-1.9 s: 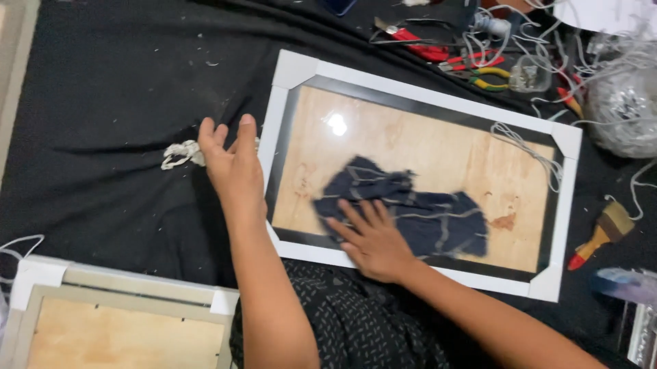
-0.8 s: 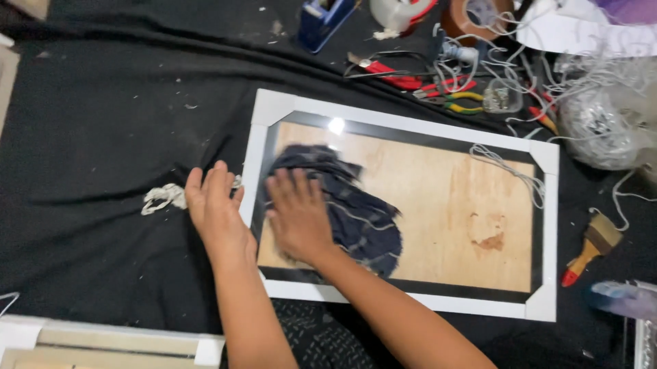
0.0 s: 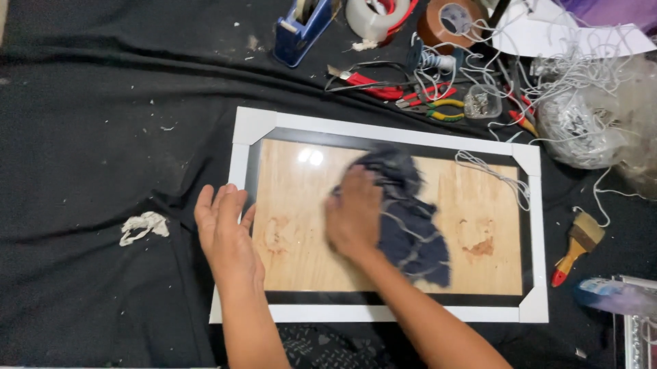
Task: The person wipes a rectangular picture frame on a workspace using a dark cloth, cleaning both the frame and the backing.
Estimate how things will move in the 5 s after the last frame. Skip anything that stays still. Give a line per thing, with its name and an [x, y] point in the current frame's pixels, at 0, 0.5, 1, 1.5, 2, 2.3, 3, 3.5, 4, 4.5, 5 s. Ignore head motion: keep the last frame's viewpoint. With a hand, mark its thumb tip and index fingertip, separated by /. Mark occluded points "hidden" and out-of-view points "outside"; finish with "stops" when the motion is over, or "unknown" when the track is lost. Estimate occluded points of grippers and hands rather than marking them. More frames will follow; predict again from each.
dark navy checked cloth: [398, 215] [431, 155] [521, 190] [505, 294] [418, 302] [321, 276] [250, 283] [236, 249] [237, 274] [258, 116] [352, 129]
left hand: [232, 190]/[204, 190] [227, 188]/[205, 190] [232, 186]/[207, 189] [202, 195]/[182, 188] [27, 298]/[51, 262] [45, 287]/[78, 264] [59, 289]/[79, 273] [60, 282]/[91, 267] [68, 278]/[96, 259] [76, 271]/[102, 253] [96, 257]/[120, 239]
right hand: [332, 201]/[350, 175] [410, 174]/[422, 144] [516, 215]/[522, 194] [451, 318]/[471, 297] [421, 338]/[406, 304] [325, 322]/[306, 301] [264, 328]/[243, 319] [242, 300]/[219, 279] [258, 312]/[234, 291] [256, 147]/[262, 118] [324, 146]/[338, 128]

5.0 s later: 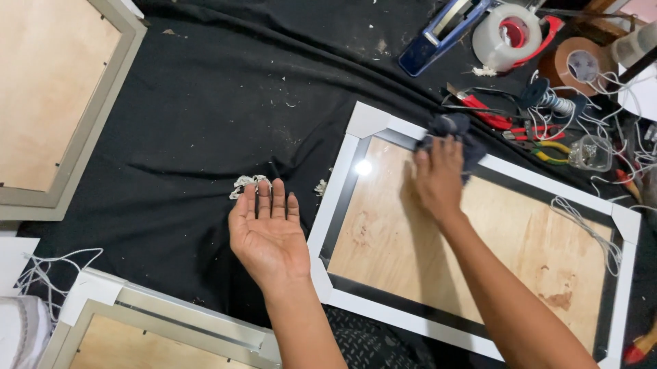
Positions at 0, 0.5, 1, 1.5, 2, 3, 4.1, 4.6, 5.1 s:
dark navy checked cloth: [452, 144] [452, 152] [453, 238] [530, 288] outside [411, 285] [425, 279] [364, 195] [363, 179]
left hand: [239, 198]/[249, 188] [299, 177]/[299, 165] [311, 176]/[305, 167] [540, 312]/[536, 231] [543, 328]/[516, 331] [384, 190]/[339, 163] [225, 202]/[210, 184] [232, 200]/[222, 188] [241, 194]/[239, 179]
right hand: [420, 153]/[435, 140] [431, 178]/[440, 156] [428, 267]/[437, 247] [579, 261]/[557, 256] outside [378, 326]/[364, 292] [389, 315]/[376, 290] [342, 216]/[324, 194] [334, 243]/[321, 207]

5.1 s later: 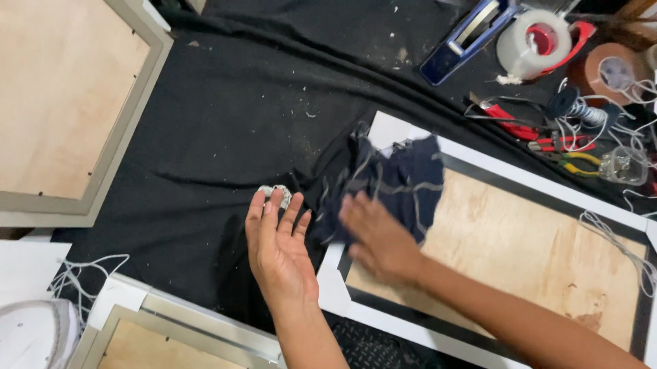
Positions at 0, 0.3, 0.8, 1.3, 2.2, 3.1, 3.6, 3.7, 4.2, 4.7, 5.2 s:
dark navy checked cloth: [385, 190] [422, 179] [540, 203] [463, 198] [572, 346] [638, 287] outside [625, 355] [459, 310] [587, 299] [642, 245]
left hand: [266, 206]/[262, 189] [280, 204]/[273, 187] [323, 192]/[304, 179] [403, 199]/[374, 183] outside/[549, 331] outside/[646, 276] outside outside [486, 350]/[459, 305] [605, 343]/[589, 299] [656, 254]/[634, 227]
right hand: [353, 254]/[342, 217] [392, 200]/[392, 166] [525, 201]/[546, 178] [409, 224]/[412, 191] [574, 361]/[555, 365] outside outside outside outside outside outside

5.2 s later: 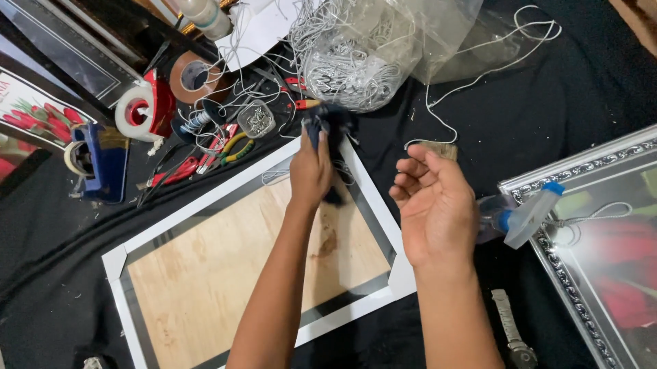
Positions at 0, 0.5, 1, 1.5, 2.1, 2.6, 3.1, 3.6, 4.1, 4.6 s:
dark navy checked cloth: [328, 138] [388, 247] [238, 303] [330, 305] [183, 356] [175, 356] [149, 293] [159, 349] [164, 229] [328, 133]
left hand: [330, 141]/[320, 128] [410, 282]/[410, 258] [282, 313]/[277, 309] [330, 336]/[323, 304] [214, 340]/[194, 340] [191, 339]/[169, 340] [162, 282]/[142, 281] [193, 364]/[169, 354] [202, 235]/[183, 232] [353, 150]/[340, 131]
right hand: [433, 155]/[414, 149] [435, 166]/[416, 160] [398, 188]/[384, 184] [355, 198]/[351, 196] [353, 192]/[350, 193] [309, 263]/[318, 244] [315, 268]/[321, 230] [312, 272]/[322, 229] [295, 266]/[307, 239] [300, 213]/[294, 208]

